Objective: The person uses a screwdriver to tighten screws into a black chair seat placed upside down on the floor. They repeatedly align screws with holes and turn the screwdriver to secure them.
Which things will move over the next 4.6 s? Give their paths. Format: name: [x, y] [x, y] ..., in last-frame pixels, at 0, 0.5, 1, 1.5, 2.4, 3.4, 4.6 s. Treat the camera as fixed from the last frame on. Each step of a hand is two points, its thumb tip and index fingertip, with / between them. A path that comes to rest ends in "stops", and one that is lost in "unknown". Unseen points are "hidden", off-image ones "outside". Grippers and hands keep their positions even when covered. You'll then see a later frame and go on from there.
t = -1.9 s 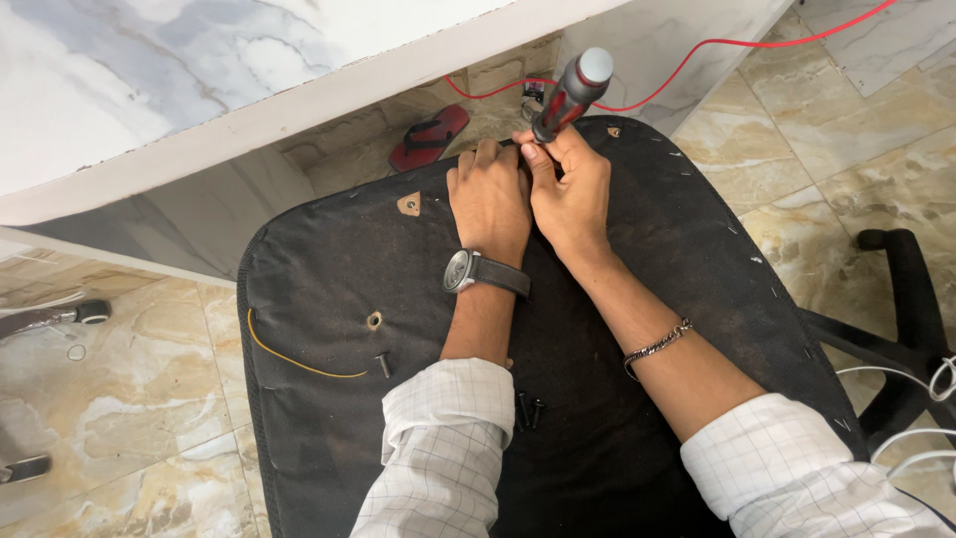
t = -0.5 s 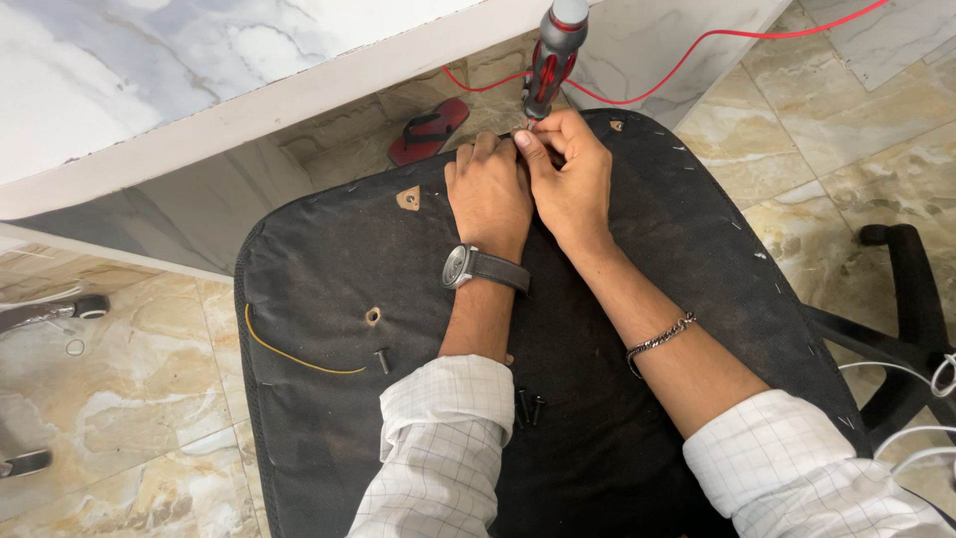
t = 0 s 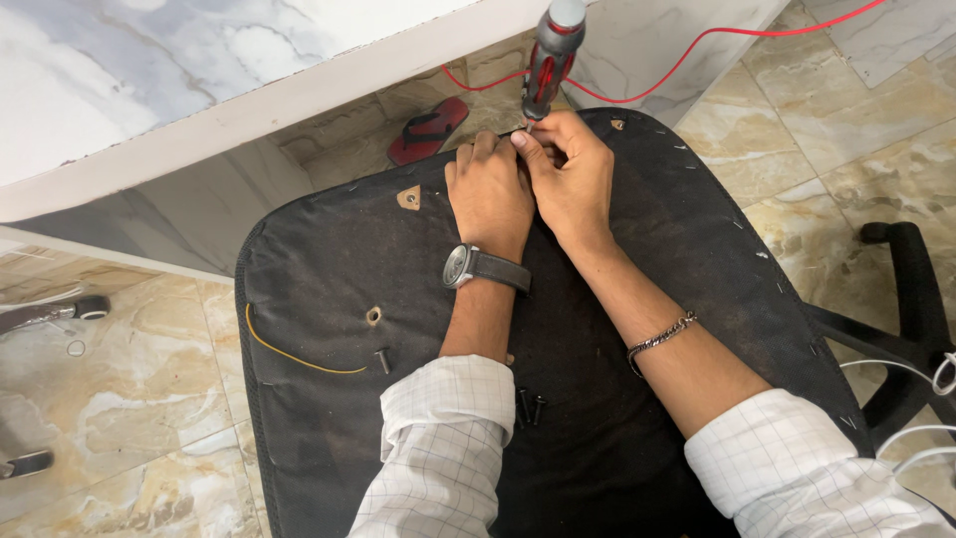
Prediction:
red and grey screwdriver: [547, 75] [545, 77] [589, 77] [588, 105] [651, 101] stops
left hand: [518, 155]/[512, 157] [520, 156]/[513, 162] [525, 157]/[518, 151] [524, 159]/[518, 155] [528, 154]/[506, 146] [545, 167]/[506, 150] [539, 152]/[511, 152]
right hand: [519, 135]/[527, 131] [518, 136]/[527, 141] [533, 132]/[533, 125] [531, 135]/[543, 136] [578, 122]/[582, 122] stops

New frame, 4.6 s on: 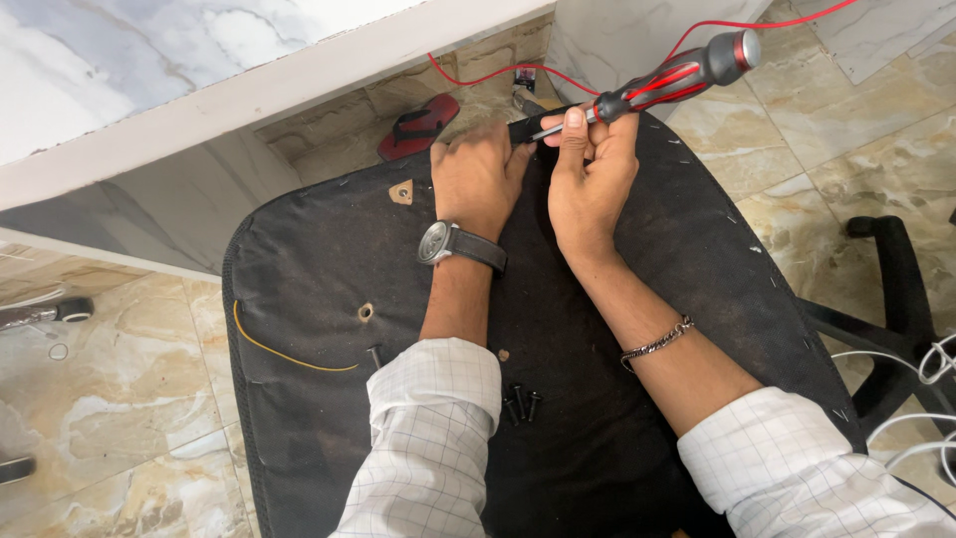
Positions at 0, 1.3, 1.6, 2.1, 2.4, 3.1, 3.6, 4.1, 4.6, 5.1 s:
red and grey screwdriver: [651, 91] [652, 96] [652, 94] [652, 97] [653, 98] [652, 109] stops
left hand: [531, 146]/[503, 145] [543, 143]/[517, 134] [548, 144]/[517, 154] [535, 145]/[499, 162] [529, 149]/[508, 148] [532, 144]/[492, 166] [531, 154]/[495, 165] [521, 138]/[493, 155] [522, 147]/[498, 137] [529, 147]/[501, 132]

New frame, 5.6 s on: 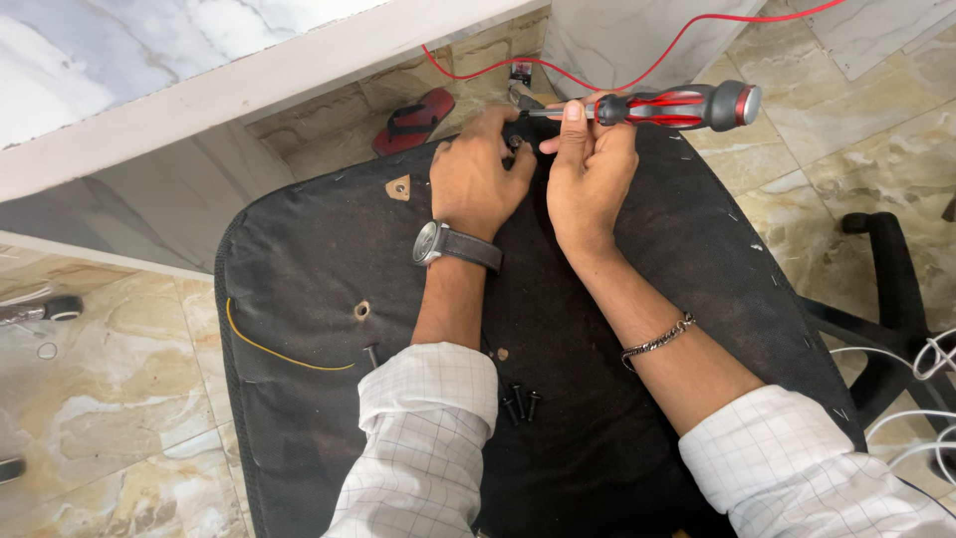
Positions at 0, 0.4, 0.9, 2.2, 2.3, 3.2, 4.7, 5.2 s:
left hand: [526, 146]/[509, 134] [524, 152]/[501, 139] [532, 143]/[491, 162] [530, 146]/[502, 154] [533, 151]/[500, 162] [530, 156]/[501, 156] [522, 145]/[512, 121] [531, 134]/[498, 158]

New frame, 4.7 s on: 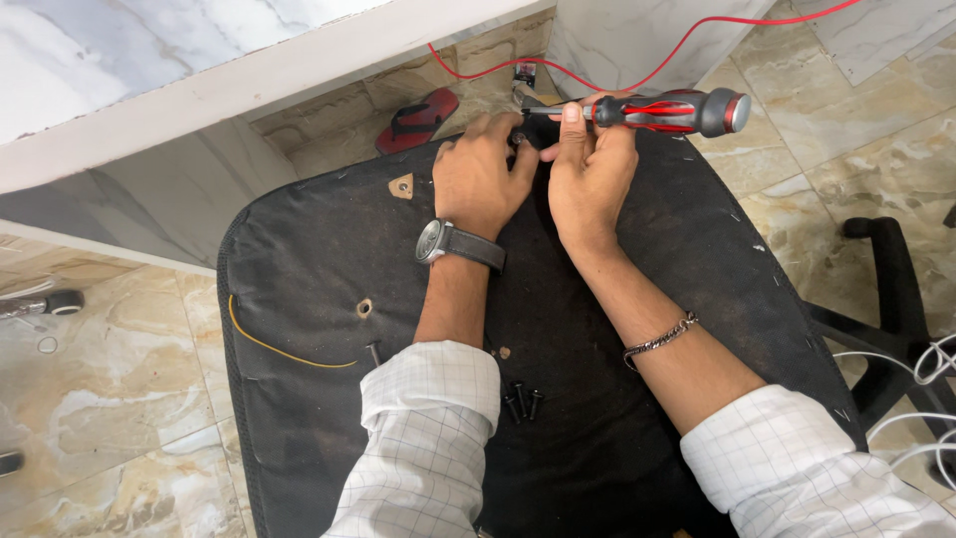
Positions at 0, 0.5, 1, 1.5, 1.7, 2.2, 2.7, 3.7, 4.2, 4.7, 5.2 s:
left hand: [524, 146]/[514, 123] [533, 135]/[500, 159] [535, 140]/[515, 137] [526, 144]/[519, 125] [531, 141]/[513, 134] [523, 149]/[516, 134] [526, 149]/[522, 132] [531, 145]/[519, 137] [528, 140]/[526, 122] stops

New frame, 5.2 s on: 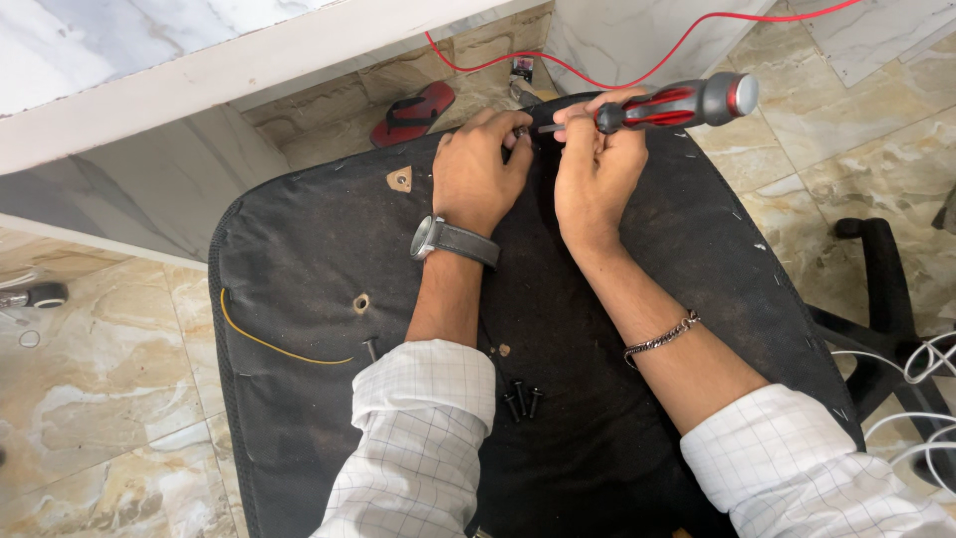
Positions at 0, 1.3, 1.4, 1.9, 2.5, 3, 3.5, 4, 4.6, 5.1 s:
left hand: [529, 142]/[527, 123] [536, 139]/[512, 141] [539, 139]/[512, 141] [535, 135]/[507, 146] [533, 132]/[507, 131] [530, 135]/[517, 127] [526, 144]/[521, 134] [528, 141]/[519, 130] [528, 139]/[518, 134] [528, 141]/[510, 132]

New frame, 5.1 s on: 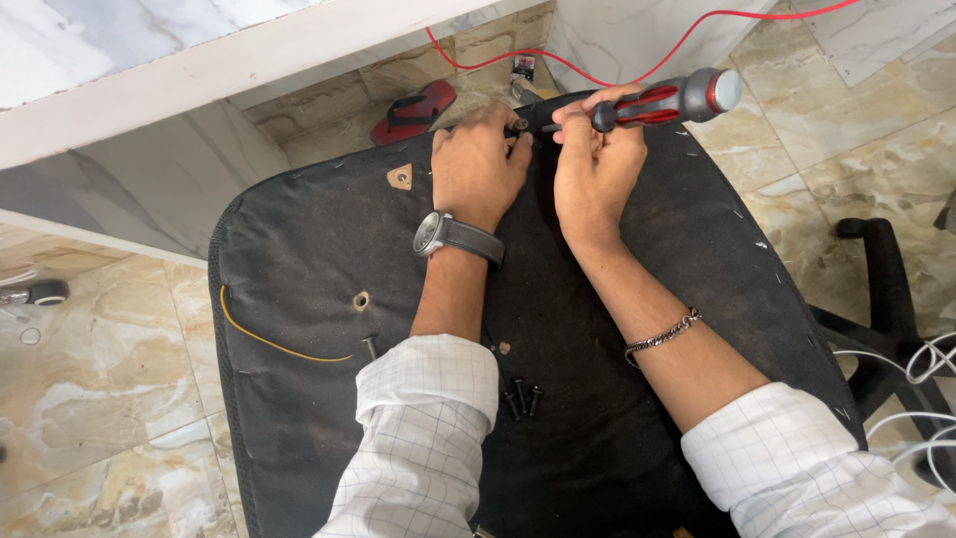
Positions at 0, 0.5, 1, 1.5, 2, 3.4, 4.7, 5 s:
red and grey screwdriver: [639, 108] [638, 110] [635, 110] [638, 106] [640, 106] [620, 350] [620, 342] [622, 335]
small dark screw: [520, 126] [522, 126] [519, 130] [521, 125] [494, 103] [443, 464] [425, 499] [425, 499]
left hand: [526, 138]/[508, 130] [526, 138]/[508, 134] [523, 142]/[518, 134] [525, 139]/[514, 128] [513, 109]/[491, 119] [459, 491]/[442, 475] [438, 518]/[427, 503] [438, 519]/[428, 505]
right hand: [572, 106]/[581, 108] [575, 109]/[583, 106] [571, 110]/[580, 110] [570, 109]/[581, 110] [574, 108]/[583, 105] [530, 396]/[531, 391] [559, 389]/[553, 377] [559, 393]/[559, 360]

